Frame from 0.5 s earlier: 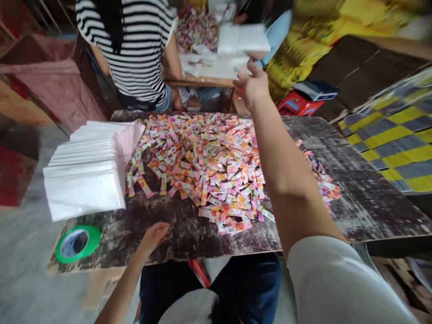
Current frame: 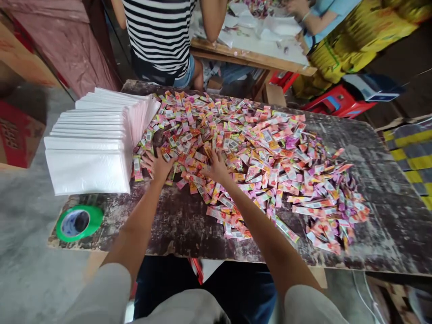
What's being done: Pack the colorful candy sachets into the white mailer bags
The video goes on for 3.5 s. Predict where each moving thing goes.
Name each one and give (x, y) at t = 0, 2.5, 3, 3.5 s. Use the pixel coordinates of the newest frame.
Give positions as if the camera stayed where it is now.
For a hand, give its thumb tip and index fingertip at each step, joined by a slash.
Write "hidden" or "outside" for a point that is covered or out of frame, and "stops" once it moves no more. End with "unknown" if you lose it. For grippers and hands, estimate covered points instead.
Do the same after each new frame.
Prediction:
bunch of colorful candy sachets: hidden (189, 180) (192, 200) (167, 197)
left hand: (176, 157)/(158, 148) (180, 187)/(175, 187) (190, 203)/(181, 202) (178, 196)/(174, 197)
right hand: (200, 171)/(212, 149) (192, 177)/(197, 177) (198, 200)/(207, 201) (211, 220)/(211, 213)

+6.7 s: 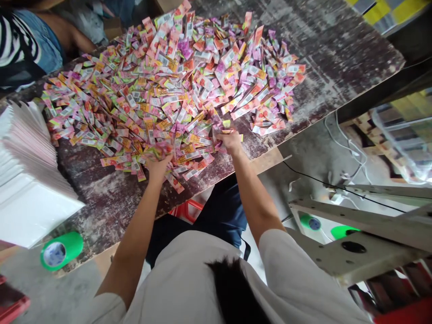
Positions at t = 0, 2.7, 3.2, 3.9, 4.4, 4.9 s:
white mailer bag: (37, 208) (37, 208) (37, 208) (39, 216) (122, 203) (120, 206)
bunch of colorful candy sachets: (161, 153) (164, 193) (165, 203) (165, 194) (158, 204) (162, 191)
left hand: (172, 154)/(164, 149) (168, 197)/(165, 184) (171, 207)/(164, 191) (73, 208)/(62, 206) (151, 212)/(151, 212) (146, 214)/(148, 214)
right hand: (215, 136)/(219, 134) (162, 208)/(167, 197) (154, 230)/(158, 217) (157, 206)/(165, 199) (160, 214)/(157, 202) (167, 201)/(163, 184)

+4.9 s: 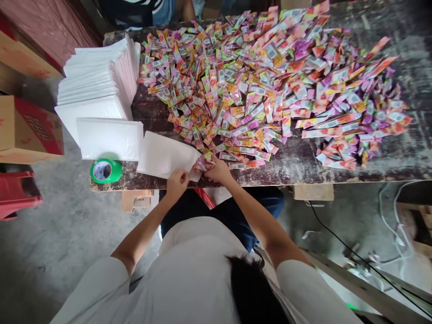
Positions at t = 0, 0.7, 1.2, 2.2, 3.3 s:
white mailer bag: (167, 157) (163, 151) (187, 132) (176, 154) (193, 151)
bunch of colorful candy sachets: (205, 163) (195, 166) hidden hidden (205, 180)
left hand: (187, 174)/(189, 175) (191, 166)/(191, 168) (194, 173)/(188, 162) (205, 180)/(202, 175) (204, 168)/(205, 167)
right hand: (206, 174)/(207, 158) (199, 168)/(201, 162) (199, 173)/(201, 168) (194, 195)/(195, 172) (199, 187)/(206, 164)

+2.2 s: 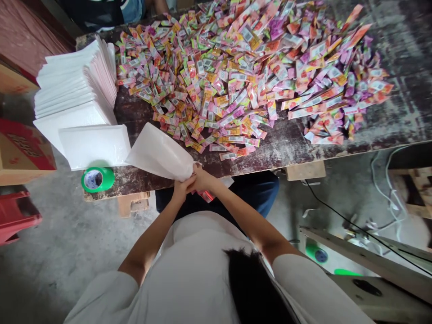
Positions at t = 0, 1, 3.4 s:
white mailer bag: (161, 154) (176, 148) (159, 161)
bunch of colorful candy sachets: hidden (198, 175) (194, 167)
left hand: (197, 176)/(194, 171) (195, 164)/(196, 163) (191, 177)/(189, 184)
right hand: (189, 192)/(188, 169) (192, 184)/(197, 160) (188, 167)/(188, 163)

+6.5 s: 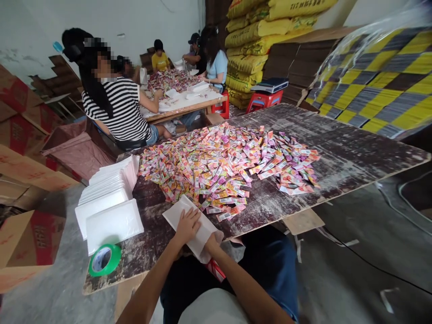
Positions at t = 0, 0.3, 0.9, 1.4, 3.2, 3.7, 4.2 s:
white mailer bag: (192, 228) (192, 226) (193, 225) (194, 225) hidden (176, 103) (176, 103)
left hand: (199, 223)/(202, 213) (198, 224)/(203, 215) (202, 226)/(206, 215) (206, 242)/(211, 231) (177, 232)/(179, 233) (171, 190)/(169, 193) (160, 186)/(159, 183)

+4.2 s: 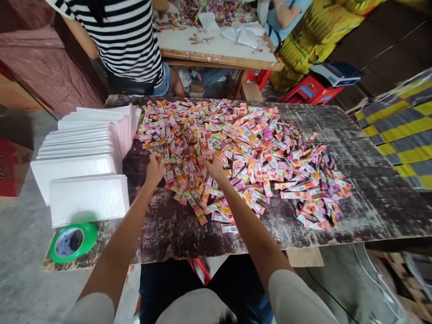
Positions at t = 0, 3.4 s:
bunch of colorful candy sachets: (159, 162) (149, 202)
left hand: (161, 165)/(161, 161) (156, 193)/(157, 194)

